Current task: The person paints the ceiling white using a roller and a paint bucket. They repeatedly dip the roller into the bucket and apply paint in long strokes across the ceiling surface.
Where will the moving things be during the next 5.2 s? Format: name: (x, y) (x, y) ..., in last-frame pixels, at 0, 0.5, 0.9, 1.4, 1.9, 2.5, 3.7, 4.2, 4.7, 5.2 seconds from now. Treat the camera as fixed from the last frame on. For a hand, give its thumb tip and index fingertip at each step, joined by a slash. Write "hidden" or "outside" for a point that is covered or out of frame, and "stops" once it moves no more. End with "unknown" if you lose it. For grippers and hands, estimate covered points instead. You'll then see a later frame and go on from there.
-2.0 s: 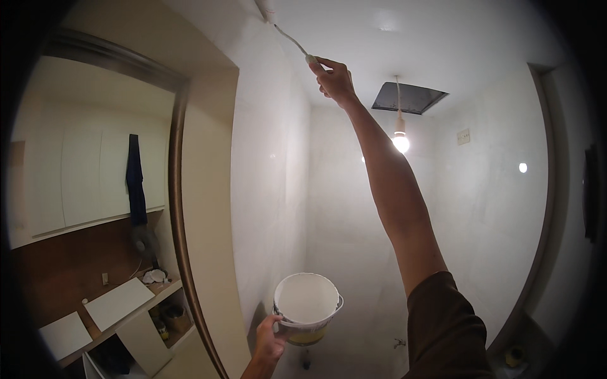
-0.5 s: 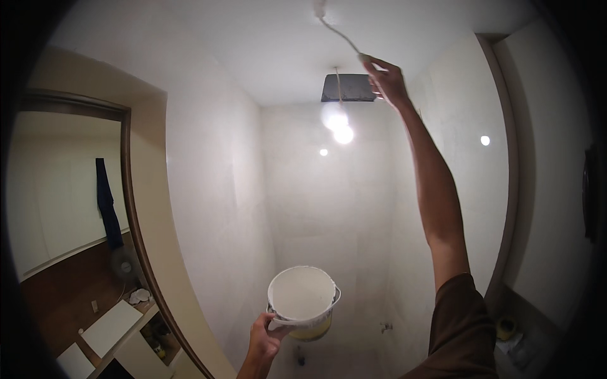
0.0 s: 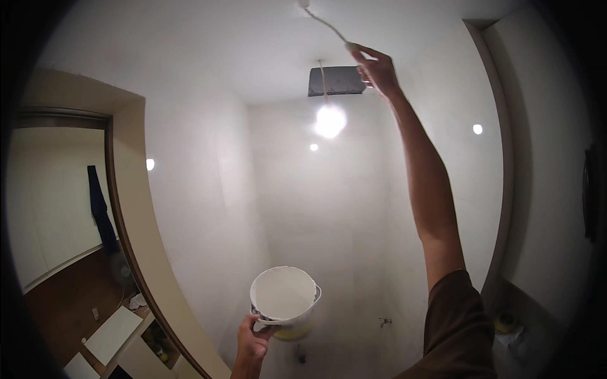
small paint roller with long wire handle: (335, 29) (346, 50) (317, 54) (282, 54) (248, 58) (301, 52) (240, 57) (277, 42) (234, 47) (294, 42)
left hand: (256, 316)/(260, 313) (254, 316)/(262, 312) (253, 322)/(258, 316) (255, 325)/(260, 319) (260, 329)/(263, 321) (256, 325)/(262, 318) (268, 333)/(265, 324) (268, 335)/(264, 320) (269, 334)/(264, 324) (265, 329)/(266, 321)
right hand: (350, 49)/(349, 48) (363, 70)/(363, 67) (331, 70)/(331, 68) (295, 70)/(296, 67) (262, 73)/(264, 70) (311, 71)/(312, 66) (254, 72)/(256, 69) (289, 59)/(291, 56) (246, 60)/(248, 61) (303, 61)/(304, 59)

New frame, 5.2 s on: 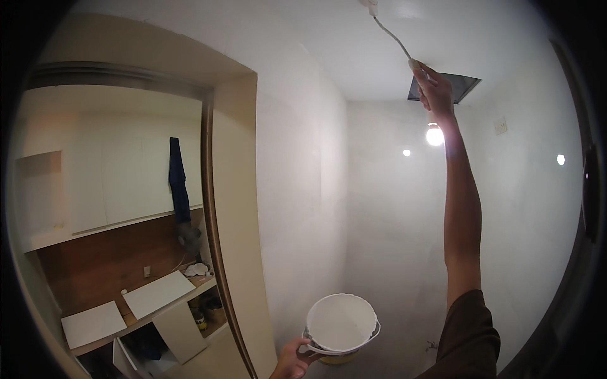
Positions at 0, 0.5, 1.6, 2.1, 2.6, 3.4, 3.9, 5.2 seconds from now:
small paint roller with long wire handle: (398, 42) (319, 36) (431, 45) (502, 59) (532, 77) (502, 61) (407, 52) (514, 78)
white paint bucket with yellow label: (341, 327) (340, 335) (362, 338) (367, 330) (375, 332) (364, 329) (341, 332) (367, 331)
left hand: (310, 346)/(313, 337) (307, 353)/(310, 343) (323, 346)/(332, 343) (332, 334)/(339, 334) (341, 336)/(346, 334) (328, 338)/(337, 335) (302, 343)/(312, 340) (334, 339)/(340, 335)
right hand: (410, 66)/(409, 63) (337, 53)/(341, 55) (444, 73)/(444, 67) (508, 83)/(507, 80) (528, 92)/(529, 91) (493, 73)/(494, 70) (396, 75)/(404, 66) (513, 94)/(510, 92)

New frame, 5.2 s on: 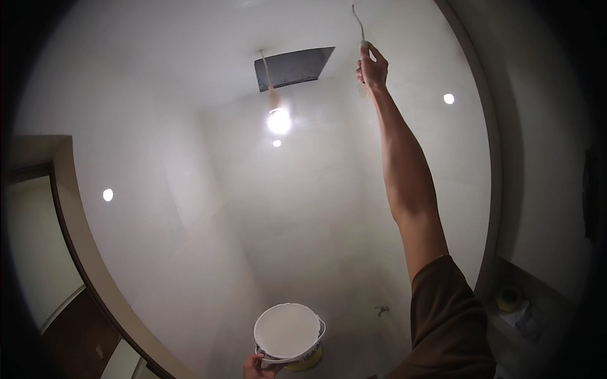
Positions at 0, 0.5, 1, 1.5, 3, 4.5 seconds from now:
small paint roller with long wire handle: (362, 28) (352, 25) (221, 53) (146, 85) (341, 32) (375, 32)
white paint bucket with yellow label: (288, 335) (286, 331) (269, 341) (241, 355) (268, 333) (278, 323)
left hand: (259, 355)/(265, 348) (258, 353)/(263, 347) (244, 367)/(248, 360) outside/(228, 375) (238, 356)/(244, 351) (248, 343)/(254, 338)
right hand: (362, 44)/(361, 44) (348, 42)/(345, 42) (219, 80)/(227, 70) (154, 108)/(157, 98) (335, 46)/(335, 44) (370, 48)/(366, 50)

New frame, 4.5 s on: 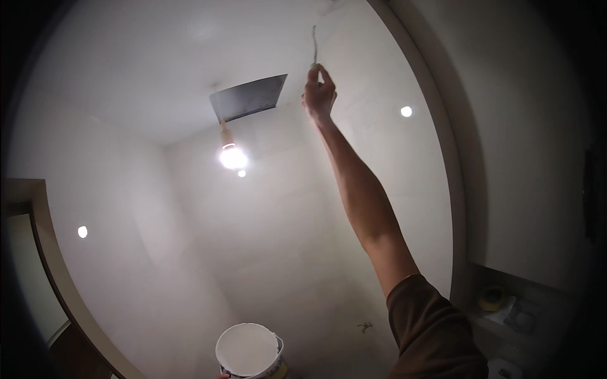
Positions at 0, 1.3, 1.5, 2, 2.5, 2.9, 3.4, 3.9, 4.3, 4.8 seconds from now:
small paint roller with long wire handle: (316, 49) (165, 67) (221, 45) (338, 11) (174, 57) (243, 193) (326, 350) (362, 364) outside outside
white paint bucket with yellow label: (249, 352) (255, 348) (255, 344) (260, 339) (252, 349) (250, 364) (273, 378) (327, 361) (397, 354) (425, 340)
left hand: (222, 374)/(228, 369) (230, 372)/(235, 364) (229, 368)/(236, 361) (231, 361)/(238, 356) (226, 373)/(232, 366) outside/(230, 378) outside (300, 362)/(298, 362) (376, 353)/(375, 354) (410, 338)/(413, 338)
right hand: (311, 67)/(308, 70) (178, 92)/(183, 81) (225, 69)/(231, 62) (332, 25)/(335, 27) (180, 88)/(189, 78) (259, 223)/(261, 217) outside/(333, 376) outside outside outside

